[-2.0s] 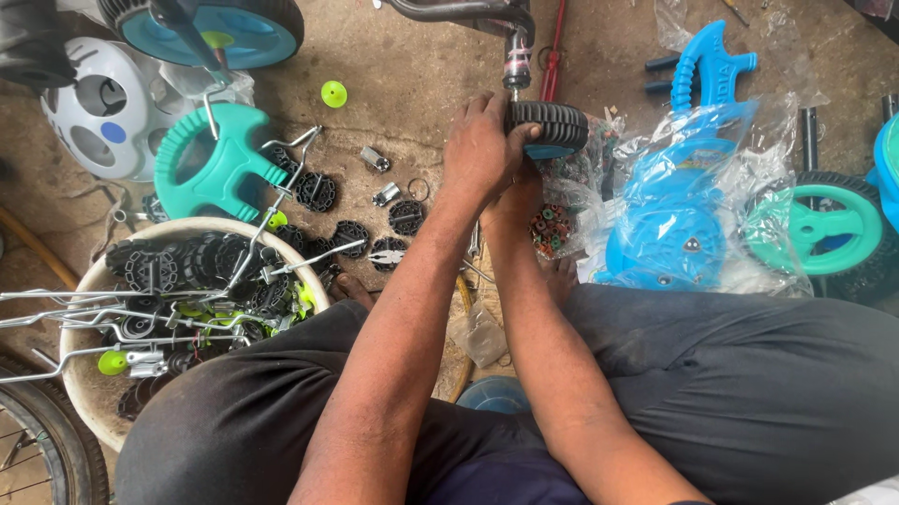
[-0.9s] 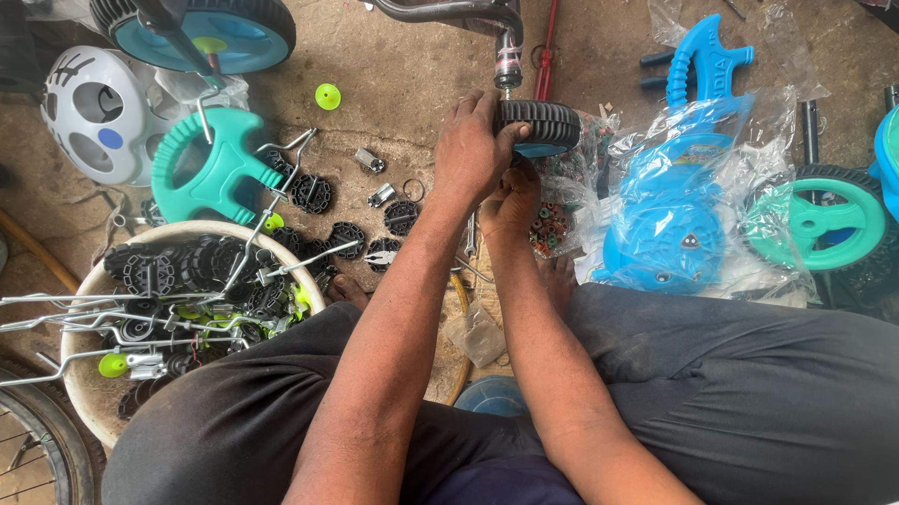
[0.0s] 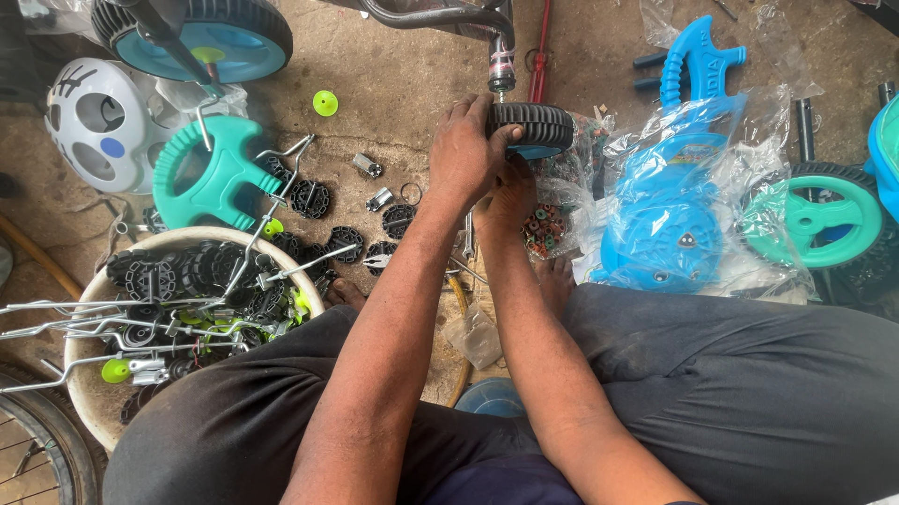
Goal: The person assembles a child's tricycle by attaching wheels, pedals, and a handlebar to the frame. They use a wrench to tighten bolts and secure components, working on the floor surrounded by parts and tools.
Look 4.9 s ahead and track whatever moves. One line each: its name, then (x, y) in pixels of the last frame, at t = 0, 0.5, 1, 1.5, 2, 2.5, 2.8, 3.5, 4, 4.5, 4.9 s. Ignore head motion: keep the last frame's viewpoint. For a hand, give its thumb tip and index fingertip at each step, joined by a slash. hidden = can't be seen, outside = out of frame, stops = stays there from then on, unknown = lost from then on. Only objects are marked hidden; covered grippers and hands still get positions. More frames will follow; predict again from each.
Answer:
tricycle frame with blue wheels: (428, 17) (426, 14) (368, 2) outside outside outside outside outside outside outside outside
left hand: (519, 131)/(487, 96) (518, 131)/(487, 95) (518, 138)/(490, 104) (509, 64)/(483, 52) (438, 4)/outside (381, 57)/(348, 64) outside/(390, 25) outside/(374, 18) outside outside outside
right hand: (497, 160)/(507, 144) (513, 162)/(498, 147) (514, 169)/(509, 162) (572, 151)/(561, 155) outside outside outside outside outside (529, 27)/(532, 19) (524, 72)/(527, 62)

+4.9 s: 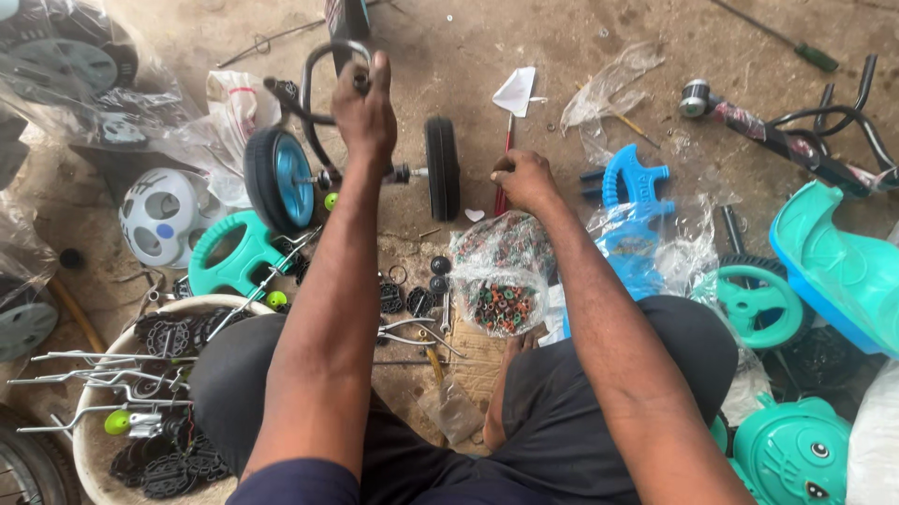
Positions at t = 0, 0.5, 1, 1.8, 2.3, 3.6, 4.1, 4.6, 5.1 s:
tricycle frame with blue wheels: (351, 49) (377, 85) (364, 73) (362, 82) (365, 88) (370, 63) (378, 61) outside (367, 69)
left hand: (384, 65)/(379, 90) (404, 133)/(405, 152) (399, 136)/(399, 150) (400, 137)/(400, 155) (395, 141)/(398, 154) (416, 159)/(413, 150) (420, 170)/(410, 158) (471, 211)/(451, 203) (359, 155)/(363, 145)
right hand: (494, 177)/(497, 170) (477, 218)/(475, 211) (458, 218)/(451, 220) (462, 201)/(450, 215) (459, 206)/(449, 215) unknown

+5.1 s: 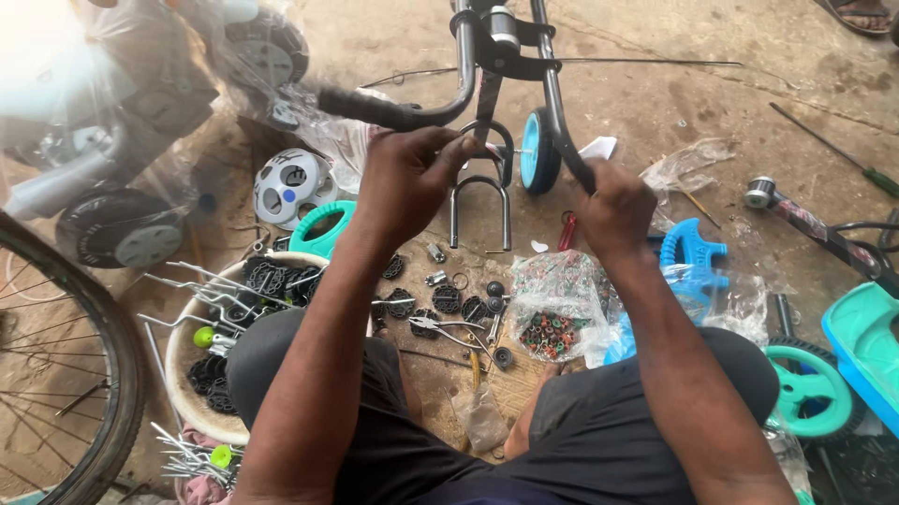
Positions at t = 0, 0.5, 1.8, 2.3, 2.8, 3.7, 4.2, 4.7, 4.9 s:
tricycle frame with blue wheels: (487, 98) (480, 139) (466, 145) (464, 132) (449, 162) (435, 211) (438, 208) (446, 169) (438, 173)
left hand: (470, 152)/(471, 149) (453, 158)/(428, 152) (429, 171)/(418, 178) (433, 158)/(424, 162) (415, 177)/(404, 171) (392, 225)/(388, 197) (441, 188)/(420, 160) (454, 213)/(435, 176) (458, 290)/(452, 275)
right hand: (571, 170)/(581, 169) (521, 287)/(525, 266) (500, 100)/(495, 95) (530, 93)/(508, 108) (505, 148)/(492, 158) (420, 284)/(426, 284) (428, 280)/(434, 251) (487, 279)/(485, 270) (487, 293)/(489, 283)

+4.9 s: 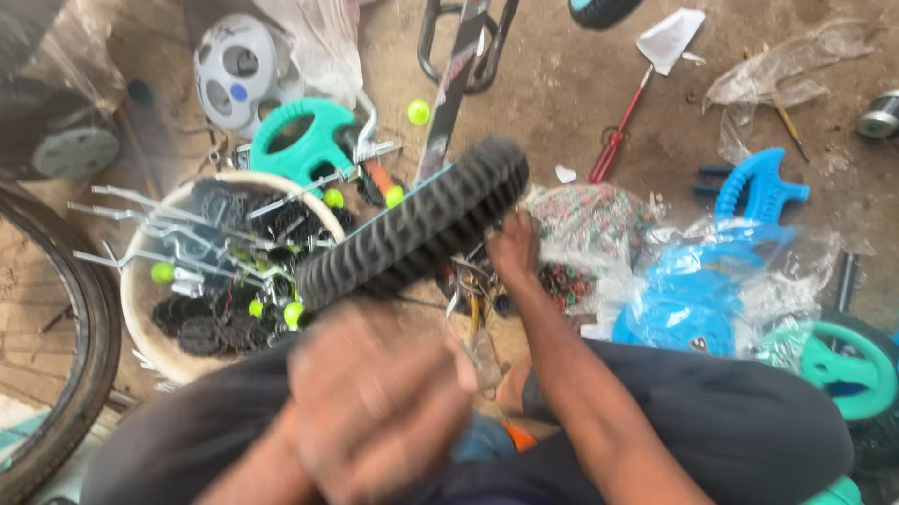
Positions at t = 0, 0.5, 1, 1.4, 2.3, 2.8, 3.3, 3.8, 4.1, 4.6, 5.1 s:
tricycle frame with blue wheels: (438, 140) (436, 166) (449, 127) (429, 130) (423, 135) (431, 134) (426, 132) (426, 134) (426, 147) (437, 142) (437, 142)
black plastic pedal: (497, 256) (528, 240) (566, 221) (549, 243) (514, 309) (507, 285) (494, 277) (491, 276) (495, 287) (470, 285) (470, 285)
clear plastic bag of nuts: (583, 245) (583, 245) (583, 245) (583, 245) (583, 245) (583, 245) (583, 245) (583, 245) (583, 245) (570, 221) (581, 217)
left hand: (471, 351)/(462, 342) (474, 282)/(458, 263) (465, 234)/(469, 257) (477, 243)/(500, 249) (476, 246)/(506, 257) (486, 257)/(493, 267) (469, 246)/(483, 250) (448, 246)/(452, 228) (467, 247)/(445, 227) (568, 325)/(586, 312) (546, 279)/(556, 272)
right hand: (499, 233)/(502, 220) (468, 234)/(475, 216) (578, 232)/(576, 201) (564, 254)/(562, 207) (536, 306)/(525, 262) (534, 258)/(517, 241) (547, 253)/(536, 240) (493, 307)/(500, 257) (517, 299)/(515, 244) (592, 261)/(582, 254) (606, 230)/(612, 214)

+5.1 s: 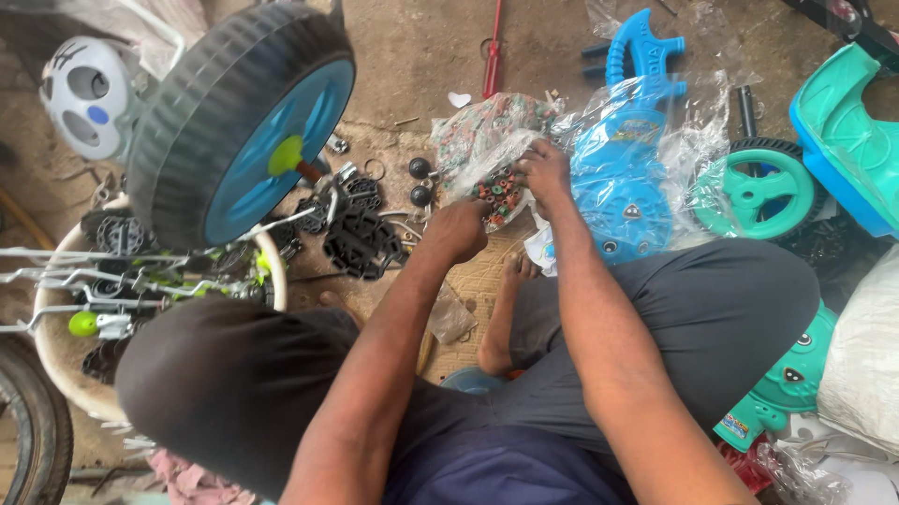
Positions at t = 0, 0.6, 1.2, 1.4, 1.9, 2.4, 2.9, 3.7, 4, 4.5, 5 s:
clear plastic bag of nuts: (492, 157) (492, 147) (487, 143) (490, 140) (492, 129) (495, 131) (506, 229) stops
left hand: (473, 226)/(483, 217) (471, 189)/(478, 165) (470, 187)/(485, 165) (475, 184)/(487, 164) (479, 182)/(488, 165) (481, 178)/(488, 165) (485, 128)/(514, 140) (465, 107)/(520, 117) (452, 108)/(509, 116) (464, 107)/(506, 119) (486, 124)/(503, 116)
right hand: (520, 162)/(523, 146) (492, 193)/(493, 170) (516, 170)/(514, 162) (514, 168)/(516, 165) (506, 169)/(515, 164) (514, 158)/(523, 168) (514, 160)/(521, 158) (535, 153)/(518, 135) (540, 151)/(524, 141) (491, 153)/(487, 147) (514, 136)/(505, 117)

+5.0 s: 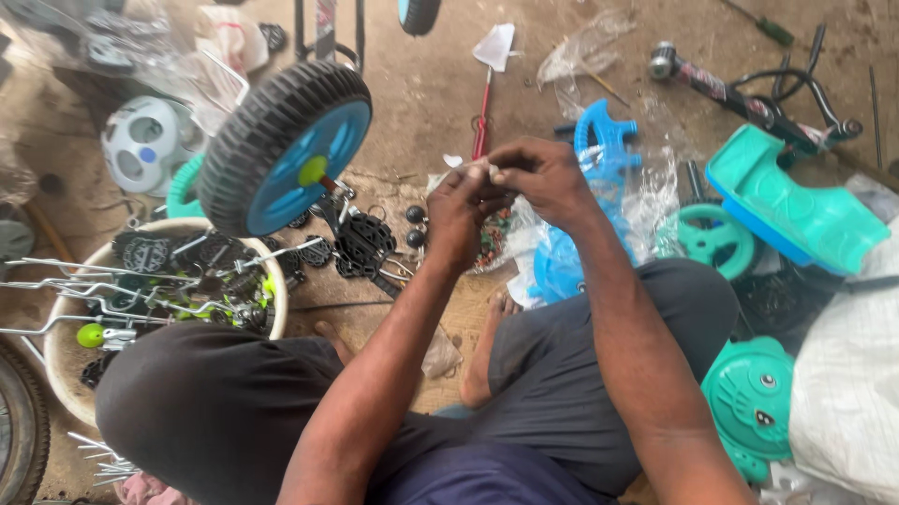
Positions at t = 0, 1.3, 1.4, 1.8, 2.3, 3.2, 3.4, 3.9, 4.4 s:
tricycle frame with blue wheels: (309, 112) (309, 112) (309, 112) (309, 112) (309, 112) (309, 112) (309, 112) (296, 121) (294, 138)
black plastic pedal: (364, 244) hidden hidden hidden hidden hidden hidden (386, 240) (388, 241)
small metal nut: (492, 170) (432, 157) (434, 160) (430, 145) (421, 144) (450, 131) (435, 160) hidden hidden
left hand: (473, 169)/(488, 166) (415, 149)/(429, 158) (414, 148)/(429, 160) (409, 135)/(421, 145) (420, 153)/(422, 136) (368, 171)/(376, 167) (337, 221)/(357, 224) (369, 248)/(387, 248) (373, 243)/(387, 243)
right hand: (496, 177)/(489, 162) (442, 160)/(442, 155) (444, 162)/(441, 155) (442, 153)/(438, 142) (431, 143)/(431, 147) (474, 124)/(463, 129) (451, 157)/(443, 157) (411, 235)/(398, 225) (409, 255)/(401, 247)

